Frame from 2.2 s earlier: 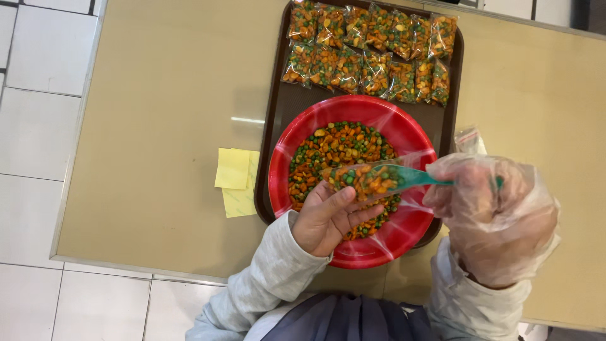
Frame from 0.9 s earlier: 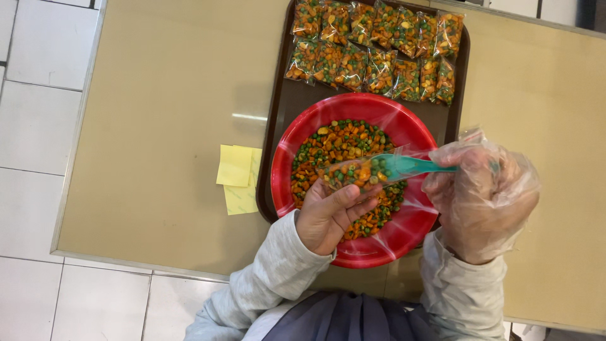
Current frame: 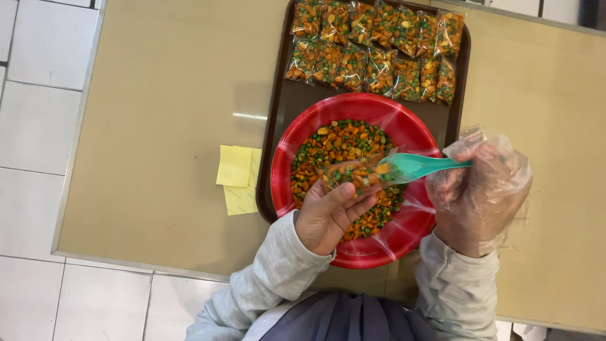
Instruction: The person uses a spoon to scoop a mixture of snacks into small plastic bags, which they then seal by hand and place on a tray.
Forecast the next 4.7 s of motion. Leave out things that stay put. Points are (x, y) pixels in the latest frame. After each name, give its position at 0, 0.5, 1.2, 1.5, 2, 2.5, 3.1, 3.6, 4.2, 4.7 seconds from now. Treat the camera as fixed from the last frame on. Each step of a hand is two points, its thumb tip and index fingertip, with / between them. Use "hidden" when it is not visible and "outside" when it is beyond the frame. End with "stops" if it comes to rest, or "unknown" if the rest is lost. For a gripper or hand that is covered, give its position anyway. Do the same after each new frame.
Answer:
teal plastic spoon: (423, 166) (417, 179) (417, 172) (421, 171) (455, 172) (385, 170) stops
small clear bag of snack mix: (358, 174) (356, 183) (356, 183) (356, 181) (352, 179) (366, 198) (389, 216) (367, 194) (374, 206) (370, 210)
left hand: (353, 193)/(359, 170) (360, 200)/(362, 181) (362, 201)/(362, 173) (361, 200)/(362, 171) (348, 195)/(355, 174) (365, 221)/(379, 183) (376, 217)/(380, 177) (388, 224)/(381, 168) (368, 202)/(381, 178) (366, 195)/(382, 182)
right hand: (477, 147)/(453, 166) (480, 170)/(444, 181) (472, 147)/(448, 172) (476, 149)/(453, 171) (505, 173)/(484, 177) (403, 200)/(400, 160) (388, 234)/(381, 208) (377, 206)/(390, 186) (388, 193)/(395, 191) (387, 198)/(392, 206)

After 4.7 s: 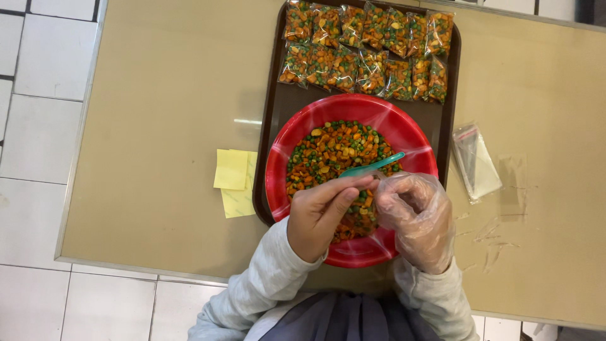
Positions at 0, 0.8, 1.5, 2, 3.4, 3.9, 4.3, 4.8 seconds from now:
small clear bag of snack mix: (360, 208) (360, 226) (370, 223) (366, 208) (366, 205) (352, 207) (326, 223) (315, 234)
left hand: (355, 193)/(371, 179) (361, 203)/(376, 190) (357, 213)/(374, 194) (348, 195)/(360, 177) (357, 183)/(374, 165) (342, 187)/(352, 182) (317, 205)/(324, 203) (300, 217)/(306, 211)
right hand: (377, 196)/(382, 204) (368, 192)/(370, 187) (517, 194)/(514, 204) (471, 215)/(468, 214) (381, 182)/(385, 185) (361, 181)/(367, 190) (329, 209)/(340, 208) (316, 219)/(325, 213)

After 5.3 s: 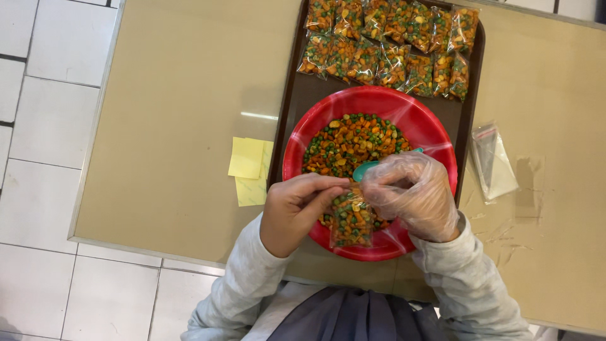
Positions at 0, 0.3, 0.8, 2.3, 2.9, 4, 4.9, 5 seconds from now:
small clear bag of snack mix: (351, 218) (358, 216) (359, 208) (313, 231) (315, 227) (320, 217) (356, 185) (365, 180)
left hand: (342, 194)/(349, 187) (344, 193)/(349, 184) (348, 185)/(354, 178) (297, 214)/(306, 212) (295, 213)/(307, 214) (312, 224)/(312, 212) (358, 200)/(335, 160) (356, 197)/(344, 171)
right hand: (354, 193)/(369, 190) (361, 190)/(375, 189) (365, 187)/(373, 181) (325, 219)/(323, 216) (329, 216)/(325, 215) (327, 208)/(321, 193) (362, 193)/(368, 184) (372, 183)/(378, 173)

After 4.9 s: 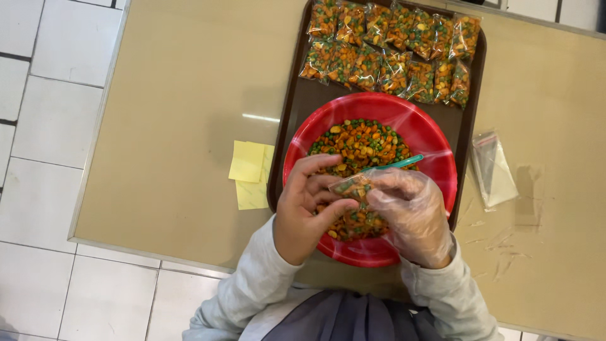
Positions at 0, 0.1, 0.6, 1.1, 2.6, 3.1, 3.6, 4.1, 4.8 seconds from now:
small clear bag of snack mix: (355, 192) (364, 187) (344, 190) (353, 206) (315, 54) stops
stack of empty clear plastic bags: (494, 170) (494, 170) (494, 170) (494, 170) (497, 166) (549, 165) (434, 226) (427, 219) (435, 229)
left hand: (357, 207)/(335, 166) (355, 203)/(343, 178) (369, 231)/(353, 174) (368, 227)/(367, 192) (321, 77)/(310, 42) (385, 213)/(396, 192) (449, 250)/(438, 200) (437, 241)/(433, 221) (440, 243)/(413, 246)
right hand: (362, 200)/(367, 191) (372, 190)/(377, 180) (371, 205)/(374, 182) (368, 207)/(370, 197) (494, 194)/(507, 188) (562, 177)/(556, 182) (484, 271)/(466, 261) (555, 264)/(497, 255) (458, 231)/(473, 233)

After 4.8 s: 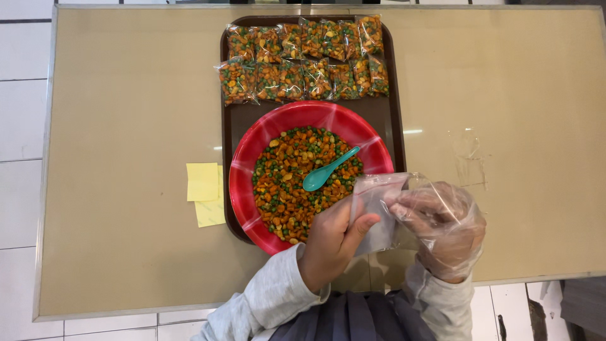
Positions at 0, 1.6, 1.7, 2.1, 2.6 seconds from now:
stack of empty clear plastic bags: (379, 212) (384, 209) (403, 222) (460, 143) (422, 133)
single empty clear plastic bag: hidden (496, 253) (443, 238) (485, 157) (470, 185)
left hand: (374, 223)/(356, 232) (381, 229)/(365, 237) (400, 245)/(382, 242) (388, 243)/(401, 225) (374, 258)/(393, 253)
right hand: (391, 208)/(404, 207) (518, 232)/(494, 246) (450, 239)/(444, 244) (485, 147)/(485, 161) (477, 176)/(476, 180)

